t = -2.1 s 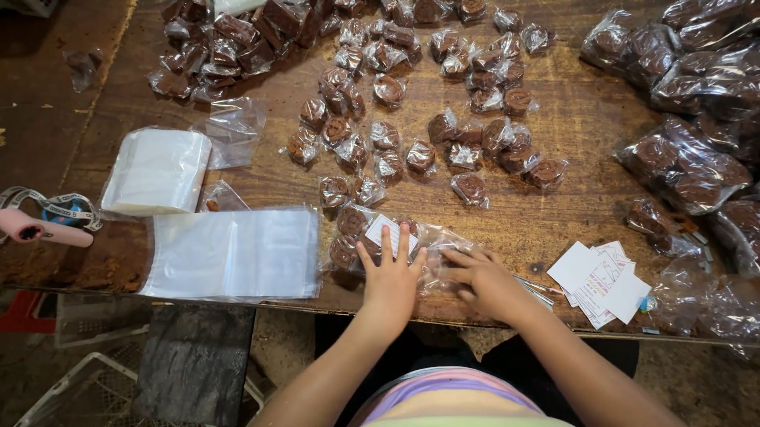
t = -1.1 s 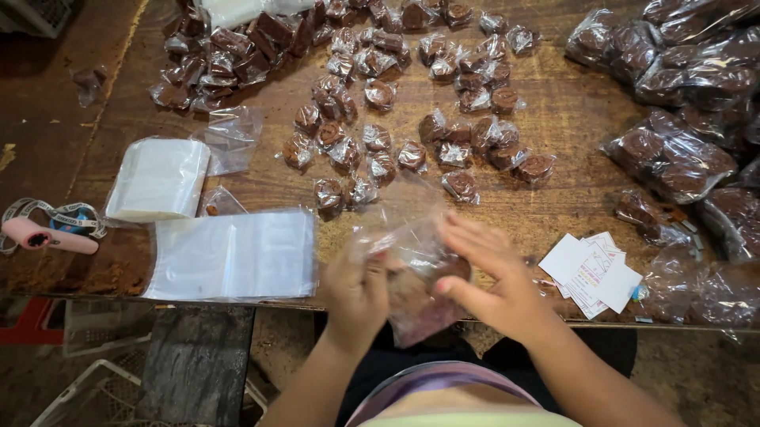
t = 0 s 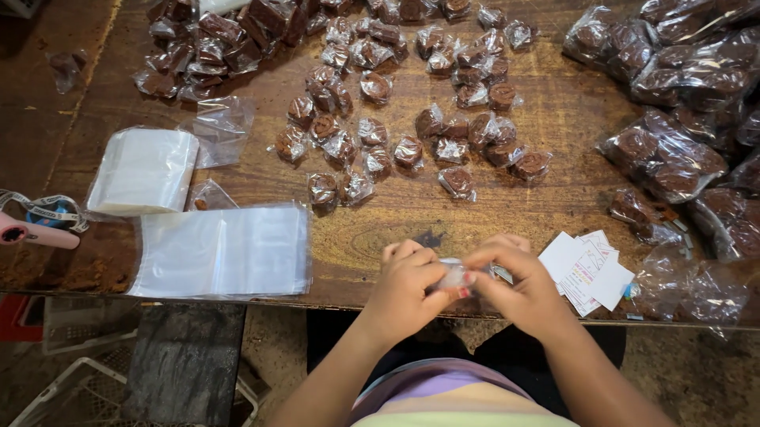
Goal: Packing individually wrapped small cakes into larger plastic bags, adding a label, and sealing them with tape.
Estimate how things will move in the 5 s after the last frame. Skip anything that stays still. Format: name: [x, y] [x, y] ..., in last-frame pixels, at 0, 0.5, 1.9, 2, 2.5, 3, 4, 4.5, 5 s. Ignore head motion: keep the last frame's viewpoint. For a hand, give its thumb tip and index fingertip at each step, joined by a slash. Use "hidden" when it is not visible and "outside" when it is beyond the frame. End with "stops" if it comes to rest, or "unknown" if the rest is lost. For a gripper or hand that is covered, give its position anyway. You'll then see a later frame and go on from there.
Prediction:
filled clear bag of cakes with label: [451, 280] [459, 284] [466, 282] [462, 276] [441, 256] [458, 249] hidden hidden hidden
small metal and pink stapler: hidden hidden [516, 252] [519, 254] [523, 226] [528, 240] [536, 262] stops
wrapped round brown cake: [407, 151] [407, 151] [407, 151] [407, 151] [407, 151] [407, 151] [407, 151] [457, 168] [468, 168]
wrapped round brown cake: [322, 189] [322, 189] [322, 189] [322, 189] [322, 189] [322, 189] [322, 189] [426, 245] [445, 276]
wrapped round brown cake: hidden hidden hidden hidden hidden hidden hidden [398, 197] [441, 192]
left hand: [465, 293]/[441, 288] [450, 289]/[461, 275] [472, 305]/[465, 248] [469, 299]/[448, 245] [457, 287]/[415, 240] [427, 274]/[430, 262] [273, 258]/[279, 256] [270, 252]/[273, 250] [296, 234]/[289, 227]
right hand: [465, 278]/[464, 267] [476, 284]/[468, 253] [481, 233]/[480, 263] [505, 233]/[491, 260] [496, 213]/[494, 222] [476, 241]/[468, 208] [280, 169]/[281, 130] [410, 223]/[400, 201] [435, 216]/[440, 195]

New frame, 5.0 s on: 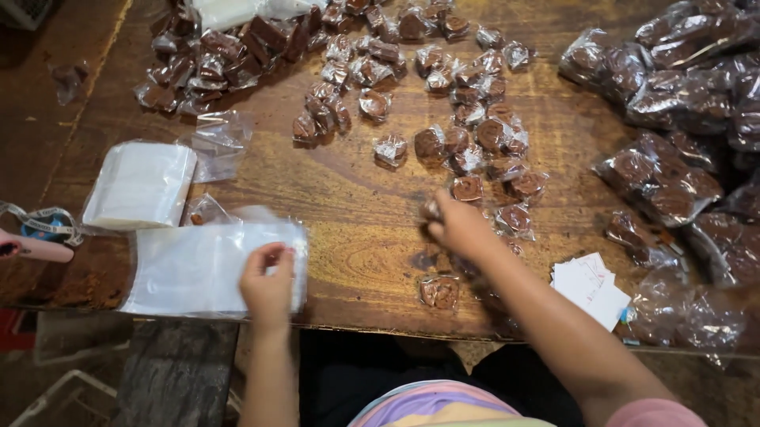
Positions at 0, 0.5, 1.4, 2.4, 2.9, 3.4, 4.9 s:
clear plastic packing bag: [232, 259] [312, 272] [360, 259] [354, 262] [356, 262] [357, 263] [363, 260]
wrapped round brown cake: [439, 292] [439, 292] [413, 271] hidden hidden hidden hidden
wrapped round brown cake: [435, 211] [459, 264] [442, 232] [435, 234] [448, 292] [424, 264] hidden
left hand: [289, 253]/[282, 246] [381, 284]/[385, 279] [405, 316]/[414, 270] [406, 296]/[412, 261] [405, 303]/[413, 249] [405, 302]/[419, 251] [417, 303]/[415, 293]
right hand: [429, 235]/[433, 214] [458, 296]/[458, 267] [413, 269]/[410, 252] [434, 248]/[436, 218] [446, 287]/[426, 274] [415, 274]/[418, 255] [495, 237]/[502, 219]

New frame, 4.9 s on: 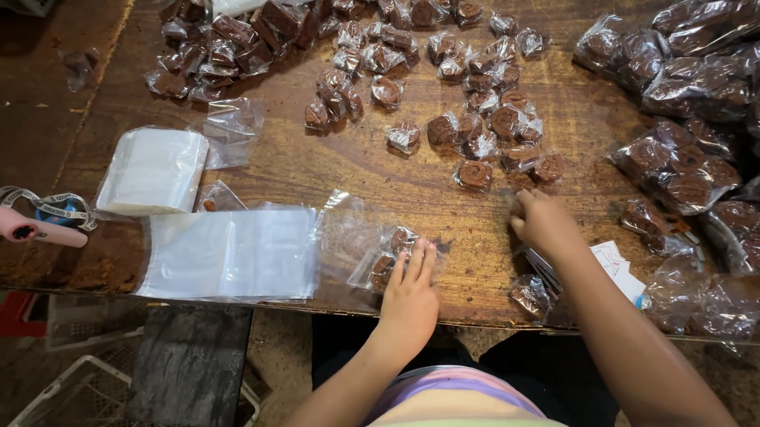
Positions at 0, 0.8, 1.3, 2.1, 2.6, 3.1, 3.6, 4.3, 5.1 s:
clear plastic packing bag: [380, 247] [388, 250] [393, 251] [404, 258] [396, 252] [376, 225] [383, 227] [383, 230] [370, 236]
wrapped round brown cake: [474, 174] [474, 174] [474, 174] [474, 174] [474, 174] [474, 174] [454, 186] [445, 266] hidden
wrapped round brown cake: [520, 204] [448, 271] hidden hidden hidden hidden hidden hidden hidden
left hand: [434, 290]/[432, 280] [421, 304]/[438, 256] [459, 333]/[483, 290] [407, 246]/[404, 216] [402, 260]/[408, 224] [416, 248]/[414, 251] [431, 277]/[433, 274] [423, 295]/[426, 240] [384, 243]/[392, 230]
right hand: [510, 226]/[517, 208] [435, 263]/[424, 267] [438, 267]/[447, 233] [415, 288]/[419, 279] [426, 278]/[411, 256] [510, 326]/[514, 301] [449, 198]/[457, 189] [443, 242]/[442, 270] [393, 252]/[386, 217]

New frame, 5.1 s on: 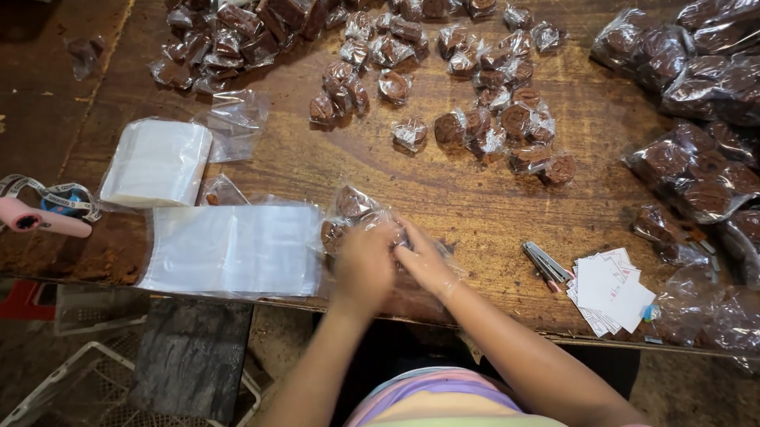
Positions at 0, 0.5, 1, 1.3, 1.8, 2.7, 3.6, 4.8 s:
clear plastic packing bag: [374, 235] [385, 242] [388, 247] [389, 248] [393, 246] [392, 241] [385, 238] [382, 237]
wrapped round brown cake: [528, 159] [528, 159] [528, 159] [528, 159] [508, 165] [529, 170] [467, 269] hidden
left hand: [389, 243]/[397, 231] [379, 237]/[371, 206] [392, 246]/[384, 214] [395, 247]/[387, 217] [396, 250]/[384, 218] [398, 243]/[388, 213] [419, 271]/[433, 235] [434, 275]/[446, 225]
right hand: [397, 252]/[392, 216] [391, 260]/[391, 235] [393, 287]/[406, 284] [439, 314]/[410, 305] [498, 177]/[512, 157] [518, 181]/[536, 144] [462, 249]/[434, 245] [430, 239]/[439, 230]

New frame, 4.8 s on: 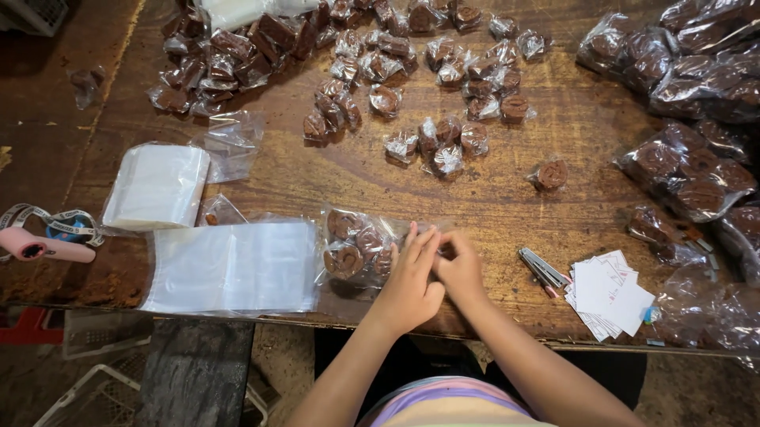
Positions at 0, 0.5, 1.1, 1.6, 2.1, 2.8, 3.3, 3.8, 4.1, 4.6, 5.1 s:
clear plastic packing bag: [378, 251] [395, 242] [387, 245] [390, 246] [391, 249] [395, 260] [394, 258] [387, 256] [386, 259] [387, 260] [393, 265]
white paper label: hidden hidden hidden hidden [605, 290] [562, 295] [460, 276] [445, 269] [443, 262] [427, 261] [384, 264]
left hand: [430, 288]/[440, 237] [420, 281]/[400, 218] [415, 278]/[405, 225] [418, 278]/[410, 227] [420, 280]/[414, 226] [413, 277]/[415, 244] [416, 278]/[418, 245] [419, 279]/[414, 240] [437, 289]/[428, 248] [463, 300]/[462, 298] [415, 320]/[433, 265]
right hand: [426, 250]/[434, 242] [426, 231]/[431, 226] [417, 268]/[422, 253] [461, 288]/[454, 271] [591, 314]/[591, 302] [589, 305]/[585, 304] [482, 277]/[478, 273] [465, 275]/[464, 272] [456, 264]/[457, 258] [450, 269]/[448, 264] [422, 285]/[421, 272]

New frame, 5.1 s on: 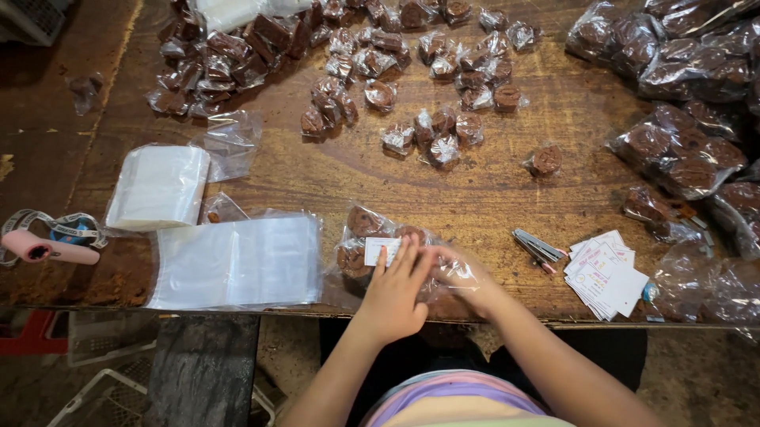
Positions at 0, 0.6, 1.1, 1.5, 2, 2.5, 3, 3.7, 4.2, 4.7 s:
small metal and pink stapler: [538, 248] [538, 248] [538, 248] [538, 248] [538, 248] [538, 248] [528, 221] [496, 260] [515, 267] hidden
clear plastic packing bag: [392, 253] [394, 254] [421, 298] [445, 256] [449, 265] [447, 286] [448, 271] [448, 282] [447, 276] [422, 263]
left hand: [416, 304]/[431, 250] [423, 298]/[427, 253] [421, 317]/[456, 309] [445, 275]/[428, 241] [457, 290]/[437, 295] [431, 285]/[436, 289] [453, 287]/[443, 263] [458, 303]/[440, 284] [467, 309]/[418, 256] [413, 275]/[396, 257]
right hand: [421, 271]/[420, 259] [453, 288]/[455, 287] [435, 329]/[421, 285] [463, 256]/[456, 251] [461, 273]/[471, 246] [459, 275]/[456, 291] [525, 214]/[533, 213] [479, 242]/[476, 275] [495, 245]/[484, 265] [533, 239]/[542, 219]

